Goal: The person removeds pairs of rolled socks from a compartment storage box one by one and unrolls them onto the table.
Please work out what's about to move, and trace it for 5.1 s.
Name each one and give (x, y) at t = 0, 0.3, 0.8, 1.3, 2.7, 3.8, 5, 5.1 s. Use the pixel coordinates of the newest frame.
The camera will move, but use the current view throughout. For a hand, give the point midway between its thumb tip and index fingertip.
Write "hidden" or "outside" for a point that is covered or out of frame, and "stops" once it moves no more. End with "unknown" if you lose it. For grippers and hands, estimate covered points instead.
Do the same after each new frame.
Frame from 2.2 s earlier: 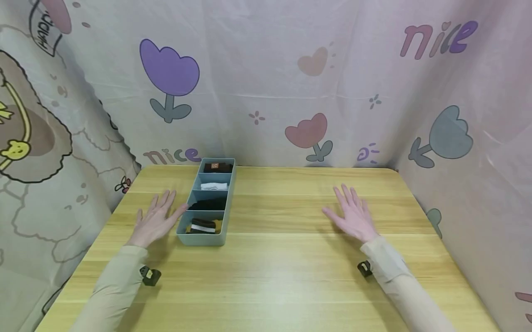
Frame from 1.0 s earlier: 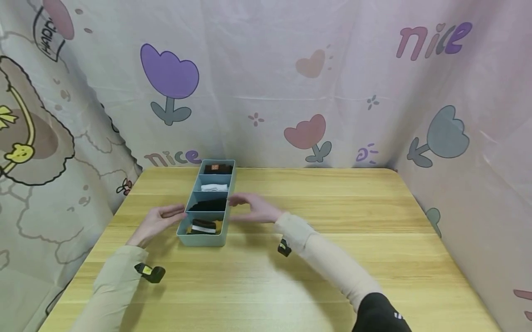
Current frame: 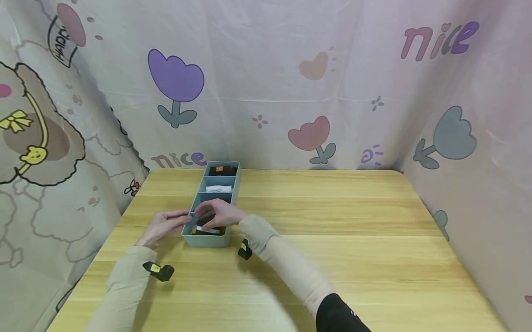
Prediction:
mustard yellow sock with striped cuff: (207, 229) (206, 227) (205, 226) (206, 226) (217, 216) (272, 222) (285, 226) (286, 226)
mustard yellow sock with striped cuff: (207, 229) (206, 227) (205, 226) (206, 226) (217, 216) (272, 222) (285, 226) (286, 226)
left hand: (184, 216) (184, 217) (184, 216) (186, 215) (185, 215) (247, 224) (270, 227) (271, 227)
right hand: (190, 224) (190, 227) (196, 230) (196, 230) (208, 213) (267, 220) (285, 225) (285, 226)

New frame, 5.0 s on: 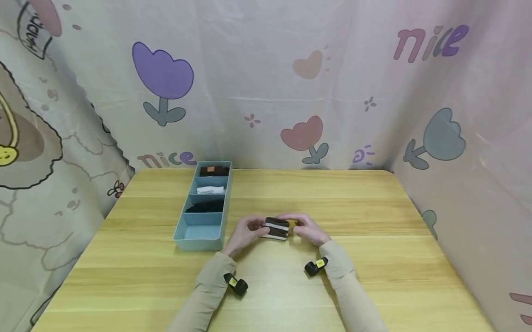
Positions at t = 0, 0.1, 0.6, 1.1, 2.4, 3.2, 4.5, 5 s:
right hand: (278, 227) (278, 228) (276, 222) (278, 218) (279, 207) (275, 204) (272, 196) (272, 194)

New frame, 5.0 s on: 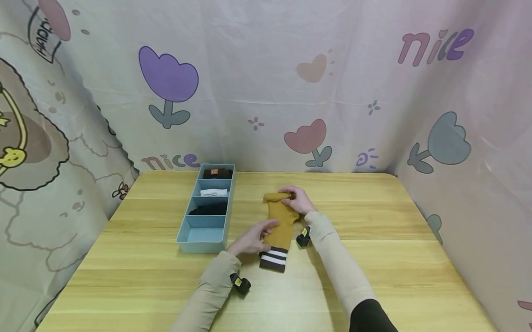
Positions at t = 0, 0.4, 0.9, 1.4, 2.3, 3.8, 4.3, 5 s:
mustard yellow sock with striped cuff: (281, 225) (281, 225) (283, 223) (284, 222) (284, 219) (286, 220) (284, 218) (285, 214)
left hand: (269, 238) (268, 239) (268, 240) (267, 242) (268, 243) (271, 239) (267, 231) (260, 216)
right hand: (275, 197) (275, 196) (275, 192) (278, 189) (279, 188) (279, 184) (286, 186) (305, 193)

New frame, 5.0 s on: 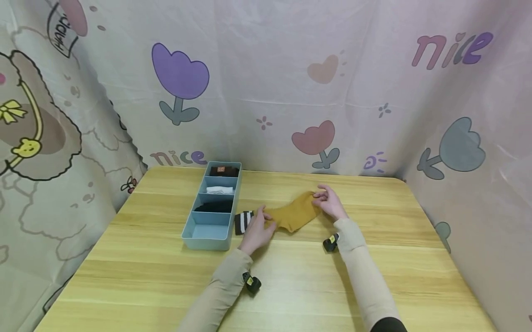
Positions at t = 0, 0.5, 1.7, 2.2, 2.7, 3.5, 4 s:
mustard yellow sock with striped cuff: (290, 215) (288, 215) (291, 217) (286, 216) (281, 215) (274, 212) (274, 212)
left hand: (265, 215) (263, 209) (260, 203) (255, 199) (257, 198) (251, 192) (251, 192)
right hand: (311, 194) (320, 202) (317, 222) (309, 228) (299, 228) (291, 227) (289, 227)

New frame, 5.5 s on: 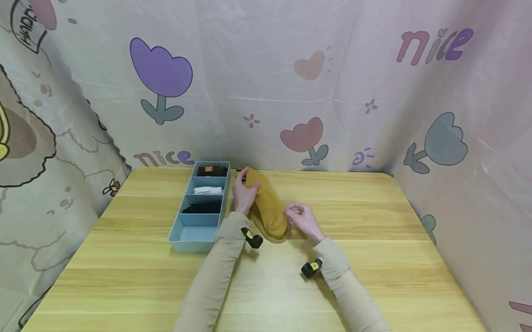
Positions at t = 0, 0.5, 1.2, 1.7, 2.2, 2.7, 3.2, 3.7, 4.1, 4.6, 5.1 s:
mustard yellow sock with striped cuff: (267, 202) (284, 191) (289, 208) stops
left hand: (247, 175) (268, 167) (271, 191) (269, 185) (274, 189) (275, 192) (270, 186) (270, 187) (271, 188) (270, 194) (271, 194)
right hand: (280, 214) (302, 204) (302, 221) (299, 223) (299, 226) (299, 228) (297, 228) (297, 227) (298, 227) (298, 227) (303, 222)

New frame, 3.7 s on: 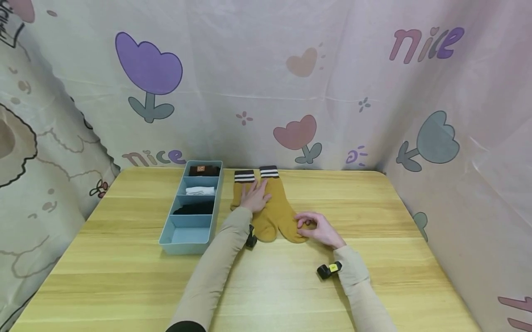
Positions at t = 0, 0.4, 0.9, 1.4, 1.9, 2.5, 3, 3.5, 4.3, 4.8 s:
left hand: (263, 186) (264, 187) (264, 193) (264, 194) (267, 183) (253, 182) (193, 199) (168, 215) (170, 220) (172, 221)
right hand: (291, 227) (291, 227) (292, 227) (297, 222) (297, 215) (283, 207) (254, 205) (217, 202) (188, 201) (183, 202)

